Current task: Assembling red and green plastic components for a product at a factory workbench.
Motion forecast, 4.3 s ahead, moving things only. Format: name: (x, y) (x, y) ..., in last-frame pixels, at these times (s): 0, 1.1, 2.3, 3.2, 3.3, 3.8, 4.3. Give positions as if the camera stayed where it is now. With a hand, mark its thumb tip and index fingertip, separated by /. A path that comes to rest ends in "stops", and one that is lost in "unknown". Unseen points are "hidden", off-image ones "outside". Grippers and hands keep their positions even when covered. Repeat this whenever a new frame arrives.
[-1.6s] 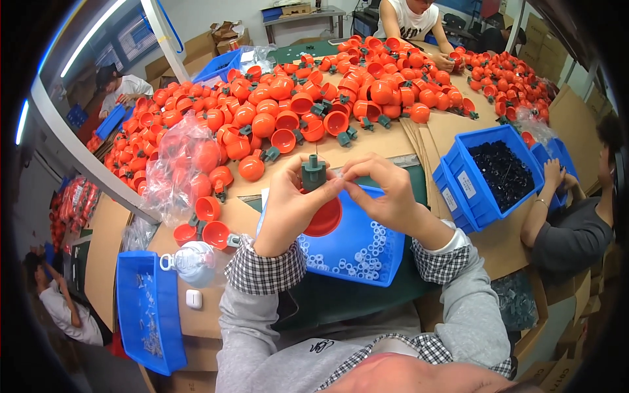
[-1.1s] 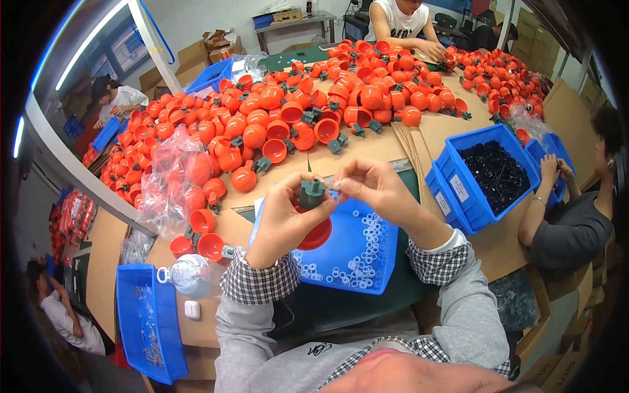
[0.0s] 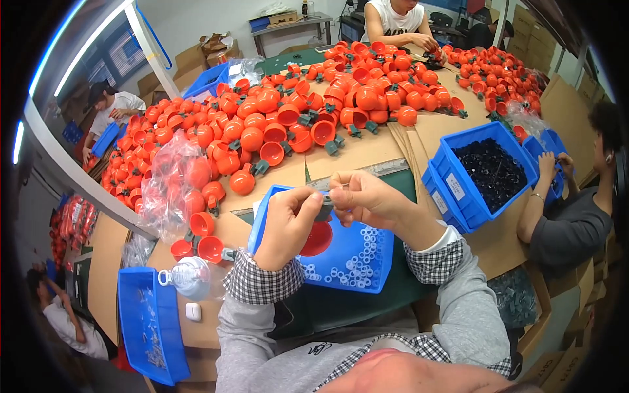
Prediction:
red cup with green valve: (316, 230) (311, 236) (311, 249) (281, 219) (277, 217) (285, 219) (295, 209)
small translucent washer: (327, 197) (329, 209) (352, 244) hidden hidden hidden hidden
black wing nut: hidden hidden (359, 249) (322, 204) (319, 198) (330, 211) (329, 185)
left hand: (319, 195)/(327, 204) (316, 211)/(322, 205) (337, 253)/(330, 232) (312, 223)/(294, 203) (307, 221)/(287, 198) (314, 225)/(301, 202) (316, 210)/(298, 190)
right hand: (332, 193)/(337, 195) (477, 183)/(478, 171) (361, 259)/(358, 240) (322, 215)/(325, 199) (317, 209)/(322, 195) (328, 217)/(328, 205) (321, 198)/(332, 195)

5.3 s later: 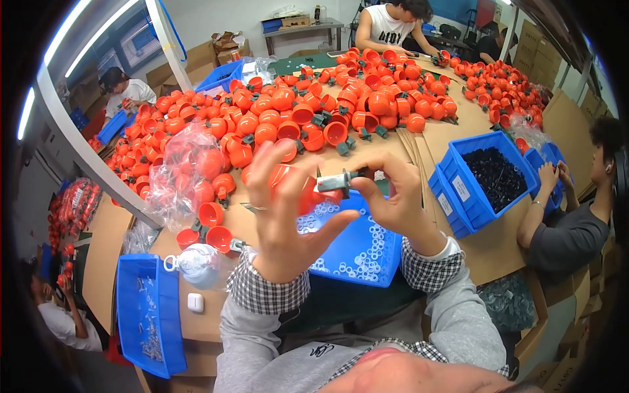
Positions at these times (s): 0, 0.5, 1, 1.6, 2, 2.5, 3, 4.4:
red cup with green valve: (303, 187) (316, 175) (309, 170) (316, 175) (311, 168) (305, 178) (309, 211) (322, 177)
black wing nut: (362, 174) (369, 166) (369, 160) (371, 161) (371, 161) (358, 175) (353, 181) (386, 159)
left hand: (343, 198)/(311, 158) (301, 214)/(296, 167) (302, 186)/(295, 160) (286, 195)/(294, 156) (291, 176)/(295, 153) (288, 169)/(290, 164) (261, 161)/(302, 161) (282, 194)/(289, 146)
right hand: (349, 179)/(356, 170) (368, 165)/(365, 176) (360, 172)/(364, 169) (366, 162)/(368, 171) (363, 172)/(368, 172) (349, 183)/(359, 173) (350, 190)/(357, 181) (380, 168)/(380, 164)

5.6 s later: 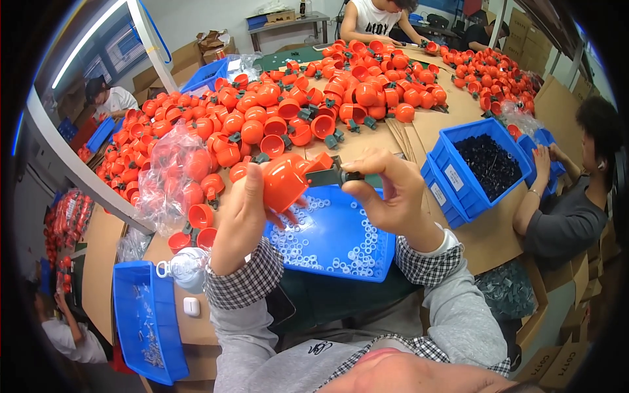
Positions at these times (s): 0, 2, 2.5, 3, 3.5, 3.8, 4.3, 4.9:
red cup with green valve: (291, 180) (303, 204) (269, 178) (273, 178) (270, 177) (261, 176) (257, 173) (264, 171)
black wing nut: (352, 176) (359, 166) (336, 180) (337, 190) (328, 192) (324, 185) (319, 183) (321, 180)
left hand: (267, 170)/(286, 163) (307, 215)/(288, 182) (256, 168)/(253, 152) (259, 171)/(259, 154) (254, 174)/(255, 154) (249, 173)/(246, 153) (245, 168)/(244, 152) (250, 166)/(253, 152)
right hand: (348, 180)/(353, 167) (361, 171)/(354, 169) (332, 195)/(333, 179) (336, 191)/(327, 182) (332, 184)/(335, 198) (336, 176)/(324, 188) (324, 189)/(325, 185) (313, 194)/(329, 173)

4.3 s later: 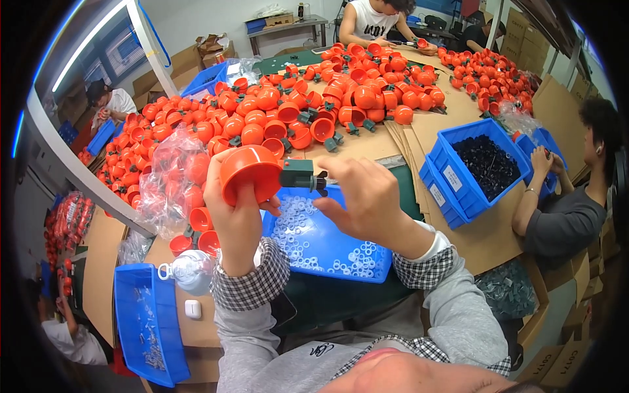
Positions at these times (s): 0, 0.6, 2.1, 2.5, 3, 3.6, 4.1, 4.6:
red cup with green valve: (260, 175) (267, 173) (293, 184) (434, 73) hidden hidden hidden hidden
red cup with green valve: (322, 130) (322, 130) (322, 130) (322, 130) (322, 130) (323, 140) (305, 183) (277, 189)
black wing nut: (321, 184) (323, 182) (338, 209) hidden hidden hidden hidden hidden
left hand: (248, 170)/(247, 153) (253, 168)/(256, 154) (274, 184)/(279, 154) (315, 202)/(300, 175) (271, 183)/(267, 173) (266, 180)/(263, 175) (321, 200)/(307, 162) (259, 163)/(269, 146)
right hand: (326, 190)/(327, 186) (315, 195)/(331, 174) (342, 195)/(336, 222) (457, 99)/(450, 104) (327, 161)/(329, 166) (335, 149)/(331, 143) (322, 147)/(313, 179) (311, 245)/(306, 239)

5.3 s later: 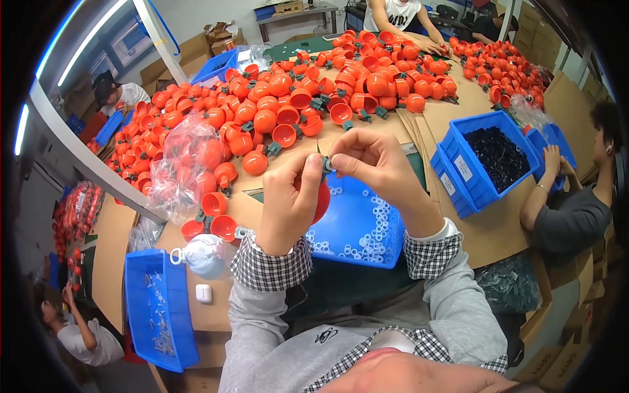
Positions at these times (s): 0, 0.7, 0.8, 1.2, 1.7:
red cup with green valve: (316, 193) (314, 205) (315, 202) (306, 190) (310, 188)
small translucent washer: (329, 163) (321, 170) (319, 166) (310, 155) (343, 171)
left hand: (315, 156)/(321, 164) (307, 164)/(327, 171) (305, 161)/(327, 168) (294, 154)/(305, 147) (338, 192)/(322, 163)
right hand: (335, 160)/(331, 153) (333, 166)/(333, 164) (344, 162)/(342, 160) (469, 136)/(470, 130) (485, 137)/(486, 132)

